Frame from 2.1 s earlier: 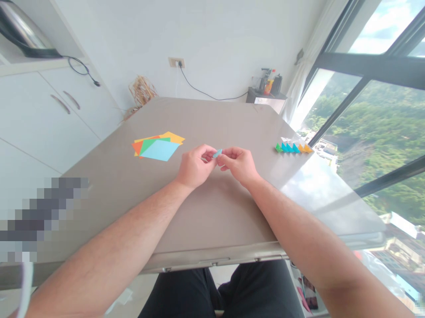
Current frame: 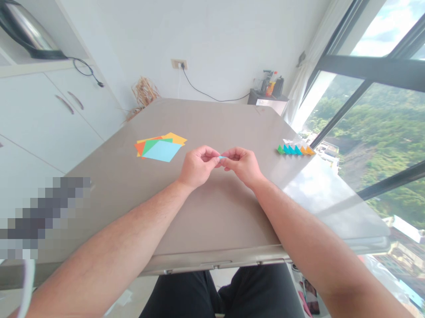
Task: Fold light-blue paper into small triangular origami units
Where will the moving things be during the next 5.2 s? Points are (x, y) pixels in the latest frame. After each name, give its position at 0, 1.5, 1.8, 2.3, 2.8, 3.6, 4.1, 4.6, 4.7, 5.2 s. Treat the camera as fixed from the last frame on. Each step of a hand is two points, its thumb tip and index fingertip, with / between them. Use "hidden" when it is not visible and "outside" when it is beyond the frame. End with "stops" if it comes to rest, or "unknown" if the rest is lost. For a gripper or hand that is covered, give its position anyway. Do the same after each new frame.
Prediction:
left hand: (221, 158)/(218, 158) (217, 156)/(217, 158) (214, 153)/(213, 154) (216, 152)/(214, 153) (217, 156)/(218, 157) (224, 156)/(222, 155) stops
right hand: (219, 160)/(223, 159) (225, 157)/(228, 158) (226, 157)/(228, 157) (231, 160)/(223, 157) (221, 162)/(220, 164) (223, 160)/(222, 161) (222, 160)/(224, 163) (220, 160)/(221, 164) (219, 161)/(220, 164) (224, 160)/(224, 163)

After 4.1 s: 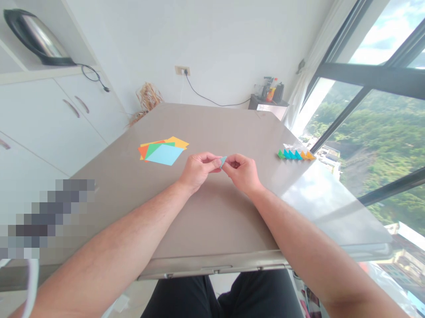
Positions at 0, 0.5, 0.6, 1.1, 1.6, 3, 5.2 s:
small light-blue folded origami piece: (222, 161) (221, 162) (221, 162) (224, 161) (225, 160) (225, 163) (321, 165)
left hand: (226, 160)/(222, 160) (223, 159)/(216, 164) (222, 159)/(216, 163) (223, 160)/(222, 162) (225, 162)/(218, 167) (227, 163)/(222, 165) (228, 166)/(222, 169)
right hand: (223, 165)/(225, 167) (221, 164)/(222, 169) (220, 165)/(221, 168) (225, 164)/(225, 167) (225, 165)/(225, 169) (224, 166)/(225, 171) (330, 170)/(325, 169)

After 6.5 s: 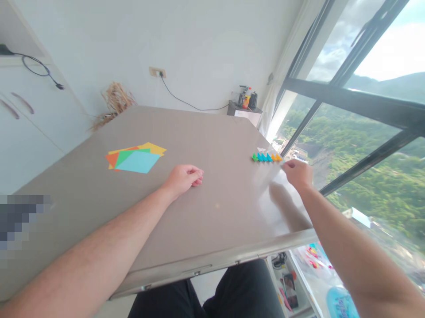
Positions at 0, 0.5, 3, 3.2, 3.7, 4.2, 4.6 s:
light-blue paper sheet: (138, 162) (138, 162) (177, 159) (186, 169) (194, 172) (194, 164) (194, 165)
left hand: (205, 173)/(203, 176) (185, 170)/(185, 174) (148, 170)/(137, 163) (150, 162)/(143, 158) (191, 169)/(189, 165) (190, 165)/(187, 162) (187, 166)/(185, 163)
right hand: (285, 167)/(282, 167) (190, 173)/(188, 176) (194, 159)/(196, 160) (202, 168)/(204, 168) (206, 170)/(209, 171) (205, 165)/(208, 168) (205, 166)/(206, 168)

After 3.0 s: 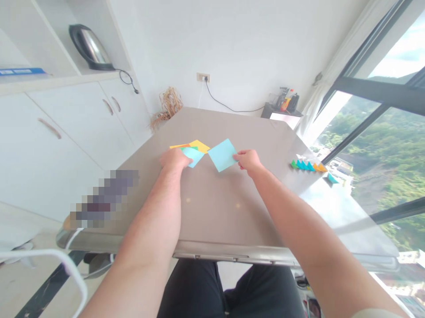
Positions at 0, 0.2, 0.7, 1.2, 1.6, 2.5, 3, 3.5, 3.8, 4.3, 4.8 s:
light-blue paper sheet: (223, 155) (231, 165) (238, 169) (240, 162) (240, 162) (245, 156) (242, 159) (242, 160) (242, 160) (242, 160) (244, 173)
left hand: (195, 162)/(187, 154) (198, 154)/(193, 151) (233, 166)/(230, 161) (234, 162)/(229, 159) (231, 162)/(228, 160) (229, 150)/(231, 154) (233, 159)/(227, 157) (233, 158)/(227, 156) (233, 157)/(227, 156) (233, 157)/(227, 157) (236, 166)/(232, 168)
right hand: (234, 157)/(236, 158) (242, 166)/(244, 166) (246, 168)/(248, 170) (246, 164)/(248, 167) (246, 165)/(246, 167) (247, 161)/(249, 162) (247, 159)/(249, 162) (246, 160)/(250, 164) (246, 160)/(251, 164) (246, 160)/(250, 164) (241, 168)/(241, 167)

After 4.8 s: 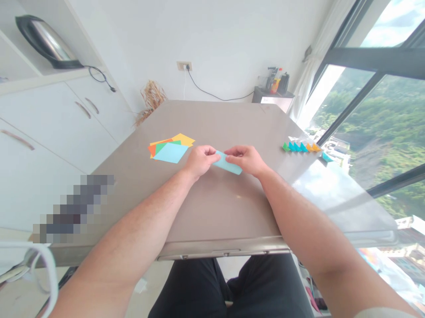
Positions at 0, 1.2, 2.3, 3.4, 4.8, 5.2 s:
light-blue paper sheet: (227, 163) (226, 154) (226, 152) (230, 149) (223, 163) (221, 162)
left hand: (221, 156)/(217, 159) (226, 151)/(221, 155) (227, 155)/(220, 162) (228, 169)/(227, 171) (221, 155)/(220, 159) (217, 153)/(216, 157)
right hand: (227, 158)/(227, 156) (227, 150)/(233, 156) (230, 148)/(233, 153) (233, 146)/(237, 151) (224, 157)/(227, 161) (225, 154)/(229, 162)

